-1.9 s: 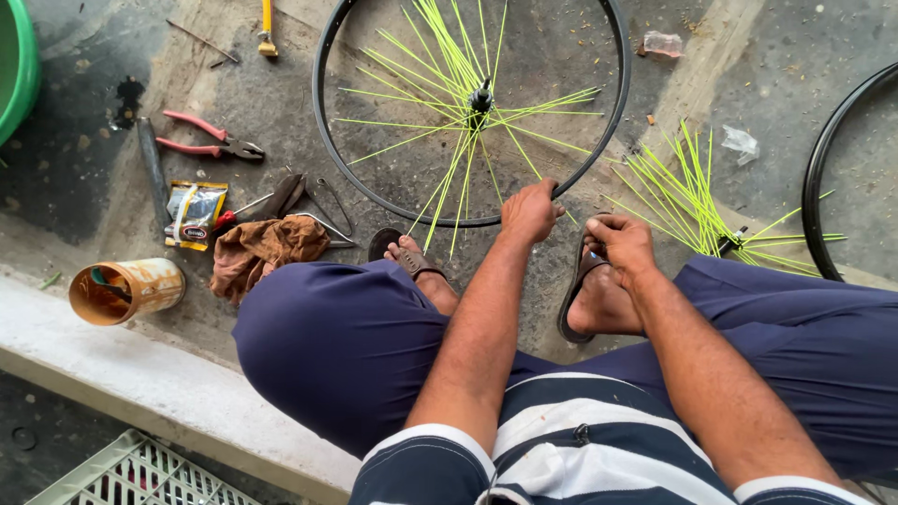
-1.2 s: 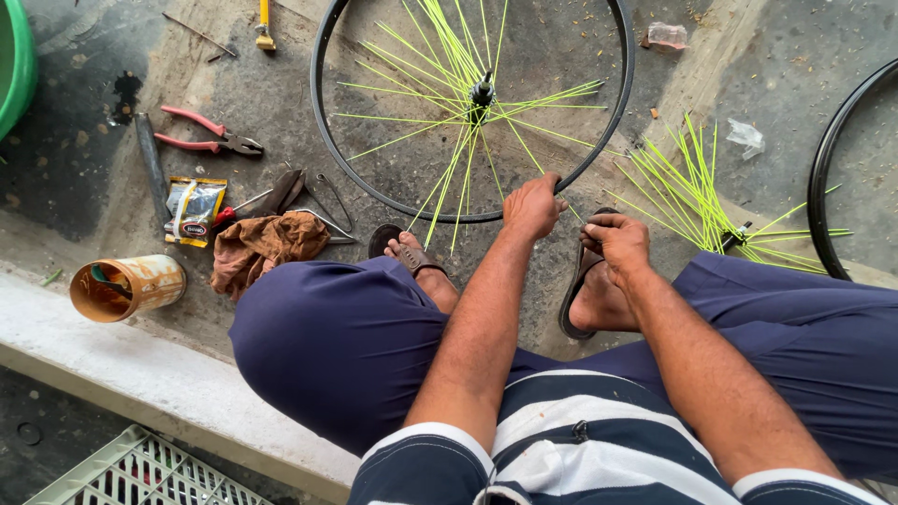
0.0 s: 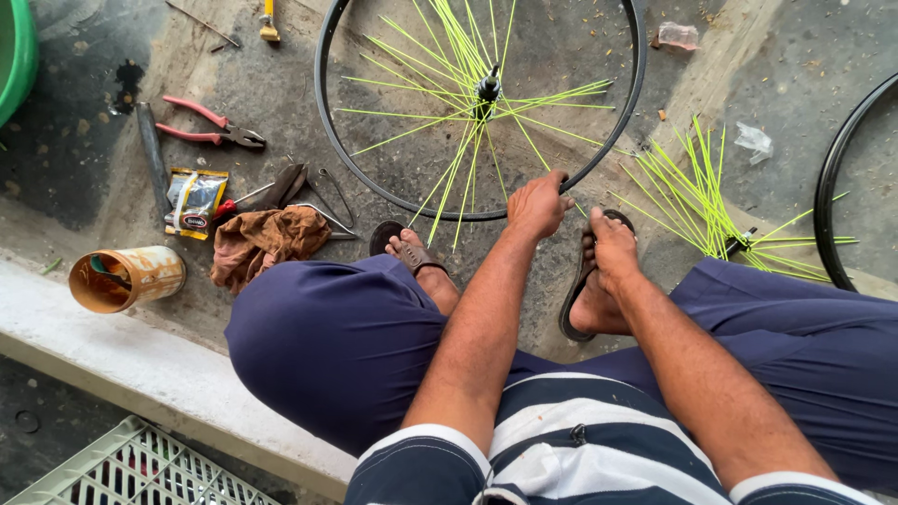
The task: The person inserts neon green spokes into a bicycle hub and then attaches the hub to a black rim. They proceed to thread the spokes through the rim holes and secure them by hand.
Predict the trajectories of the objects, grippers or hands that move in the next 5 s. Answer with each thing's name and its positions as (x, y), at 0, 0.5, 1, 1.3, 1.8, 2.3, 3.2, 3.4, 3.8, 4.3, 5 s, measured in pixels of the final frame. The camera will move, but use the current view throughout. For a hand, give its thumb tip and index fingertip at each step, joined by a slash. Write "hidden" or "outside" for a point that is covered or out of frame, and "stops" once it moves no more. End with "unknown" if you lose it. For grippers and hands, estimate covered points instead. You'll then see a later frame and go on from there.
black bicycle rim with hub and neon green spokes: (481, 87) (480, 86) (483, 84) (486, 84) (492, 84) (488, 86) (491, 115) (483, 123) (484, 129) (485, 136) (476, 116)
left hand: (574, 200)/(563, 176) (575, 200)/(564, 175) (577, 199)/(566, 173) (578, 200)/(566, 174) (583, 200)/(572, 173) (573, 204)/(565, 174) (464, 146)/(456, 143) (463, 138)/(458, 141) (466, 144)/(453, 152) (481, 204)/(472, 204) (566, 204)/(567, 212)
right hand: (596, 209)/(589, 231) (599, 206)/(592, 229) (599, 206)/(590, 230) (599, 209)/(586, 228) (606, 208)/(594, 228) (606, 199)/(592, 224) (587, 205)/(597, 219) (588, 208)/(600, 225) (589, 209)/(602, 225) (593, 206)/(601, 218) (656, 180)/(654, 169)

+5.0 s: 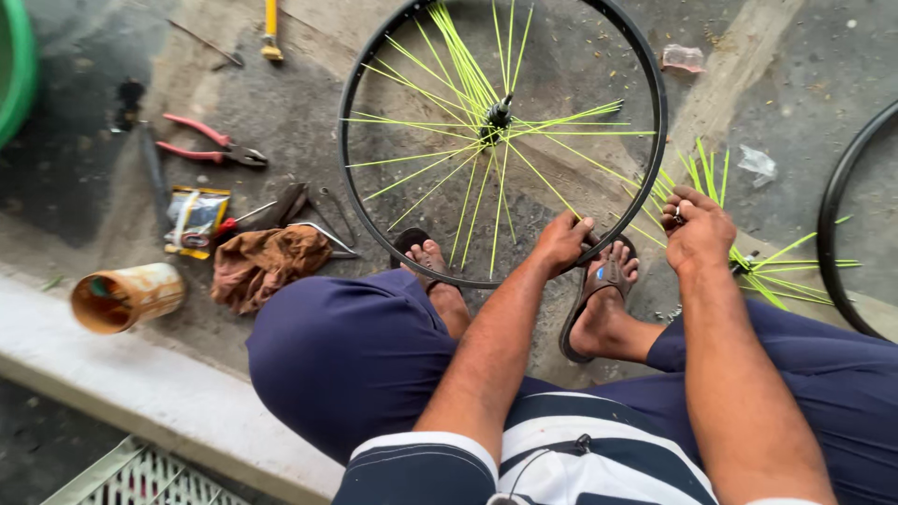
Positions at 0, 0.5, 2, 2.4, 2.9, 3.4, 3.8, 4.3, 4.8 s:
left hand: (590, 220)/(590, 227) (603, 215)/(595, 225) (607, 213)/(599, 225) (606, 215)/(599, 224) (612, 228)/(603, 231) stops
right hand: (681, 199)/(679, 189) (651, 232)/(651, 232) (621, 245)/(622, 238) (624, 244)/(626, 238) (616, 248)/(617, 240) (663, 229)/(666, 220) (646, 231)/(648, 228) (627, 243)/(622, 234) (627, 241)/(622, 235)

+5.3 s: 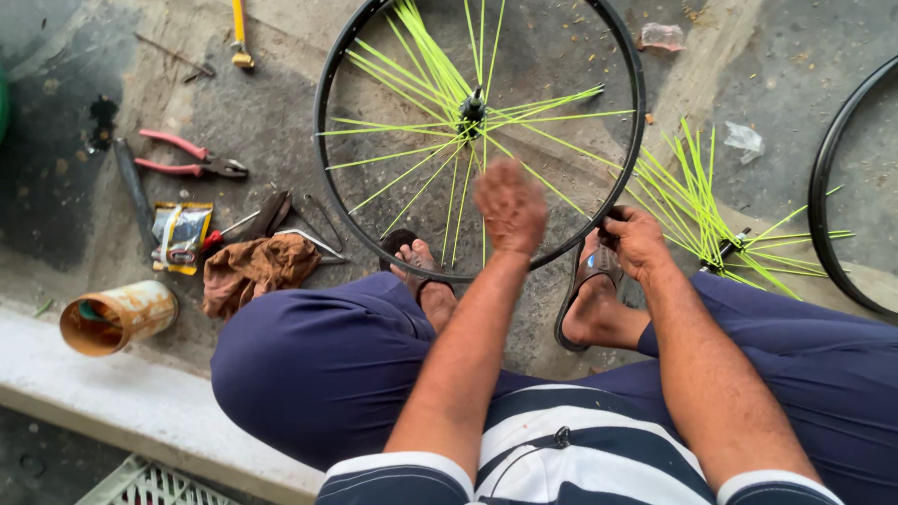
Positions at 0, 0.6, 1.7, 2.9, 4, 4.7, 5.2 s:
left hand: (538, 180)/(511, 155) (561, 220)/(550, 218) (584, 206)/(572, 203) (596, 210)/(592, 214) stops
right hand: (604, 219)/(600, 213) (621, 209)/(619, 201) (615, 232)/(614, 229) (614, 236)/(615, 230) (612, 221)/(601, 230) (615, 220)/(599, 238) (614, 220)/(600, 239)

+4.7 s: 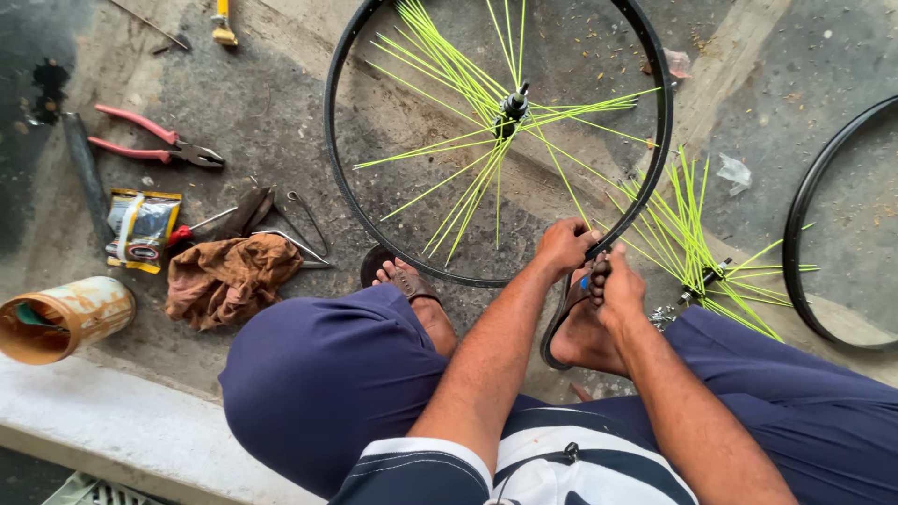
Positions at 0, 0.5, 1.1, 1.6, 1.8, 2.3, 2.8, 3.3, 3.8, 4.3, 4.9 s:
black bicycle rim with hub and neon green spokes: (498, 118) (499, 121) (496, 129) (499, 131) (498, 134) (520, 134) (538, 153) (510, 134) (503, 130) (505, 126) (492, 133)
left hand: (599, 234)/(590, 239) (597, 236)/(591, 242) (597, 238)/(588, 239) (485, 152)/(483, 151) (489, 149)/(489, 150) (517, 195)/(513, 194) (546, 249)/(535, 254) (581, 243)/(572, 252) (600, 237)/(591, 249) (598, 233)/(591, 248) (602, 230)/(596, 239)
right hand: (619, 248)/(602, 265) (619, 249)/(603, 266) (626, 244)/(602, 260) (588, 243)/(582, 255) (588, 245)/(581, 256) (609, 241)/(609, 253) (628, 251)/(632, 267) (646, 242)/(649, 240) (654, 249)/(657, 247) (653, 248)/(653, 246) (626, 261)/(621, 261)

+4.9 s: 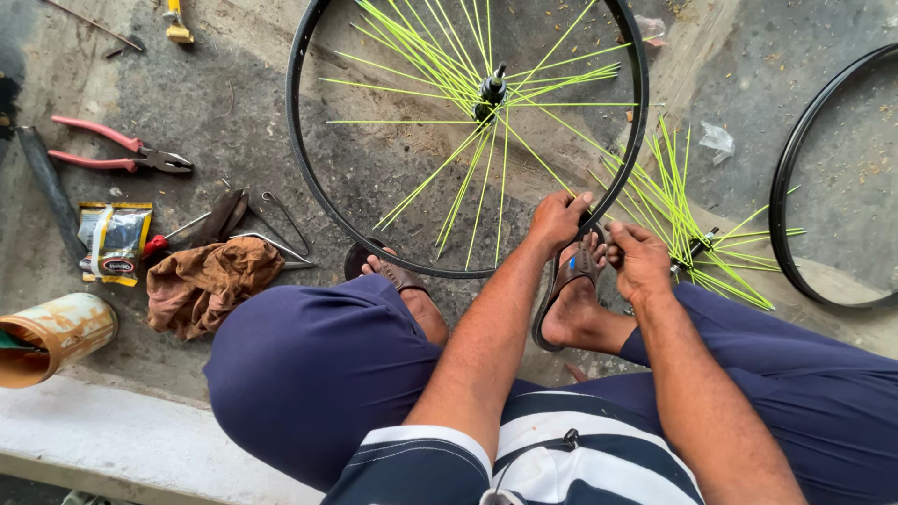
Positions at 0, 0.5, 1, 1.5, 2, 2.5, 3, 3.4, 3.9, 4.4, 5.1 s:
black bicycle rim with hub and neon green spokes: (470, 102) (471, 102) (471, 101) (471, 101) (469, 103) (468, 104) (476, 100) (476, 97) (481, 86) (472, 86) (471, 84)
left hand: (590, 195)/(584, 205) (591, 194)/(585, 206) (591, 194)/(586, 208) (589, 194)/(585, 207) (587, 193)/(581, 206) (585, 191)/(579, 208) (575, 179)/(577, 200) (544, 179)/(527, 169) (559, 227)/(548, 220) (567, 211)/(561, 210) (567, 214)/(562, 211)
right hand: (615, 224)/(610, 225) (608, 227)/(607, 222) (619, 217)/(602, 233) (617, 213)/(601, 236) (613, 211)/(602, 227) (611, 215)/(600, 234) (602, 219)/(595, 211) (602, 210)/(599, 211) (603, 198)/(601, 209) (596, 201)/(597, 208) (599, 195)/(601, 200)

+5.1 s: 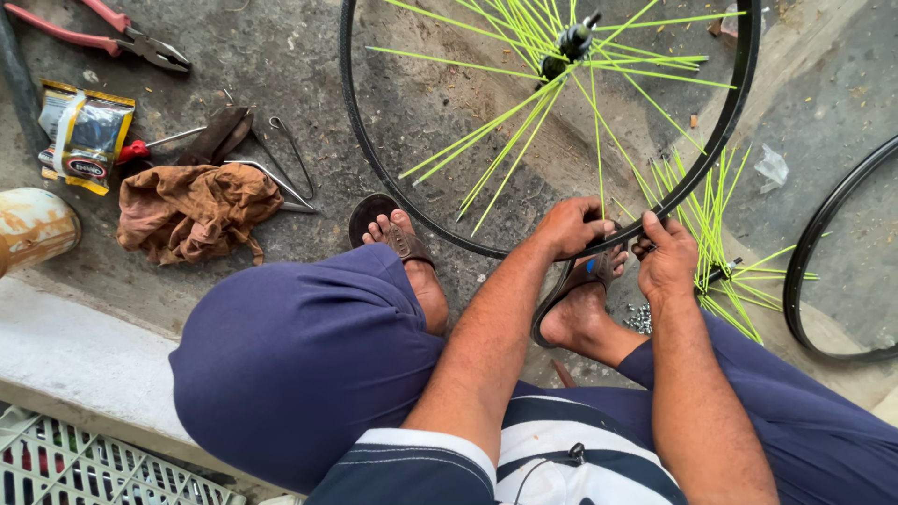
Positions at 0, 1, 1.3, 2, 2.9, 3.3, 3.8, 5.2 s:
black bicycle rim with hub and neon green spokes: (550, 53) (563, 64) (565, 61) (567, 62) (566, 61) (566, 59) (564, 59) (558, 56)
left hand: (612, 228)/(606, 222) (637, 220)/(626, 219) (640, 221)/(629, 221) (641, 220)/(629, 226) (640, 217)/(627, 223) (639, 219)/(626, 222) (635, 219)/(622, 220) (628, 215)/(616, 220)
right hand: (649, 216)/(648, 221) (670, 253)/(675, 244) (653, 256)/(652, 250) (643, 254)/(645, 247) (637, 245)/(633, 248) (648, 240)/(629, 251) stops

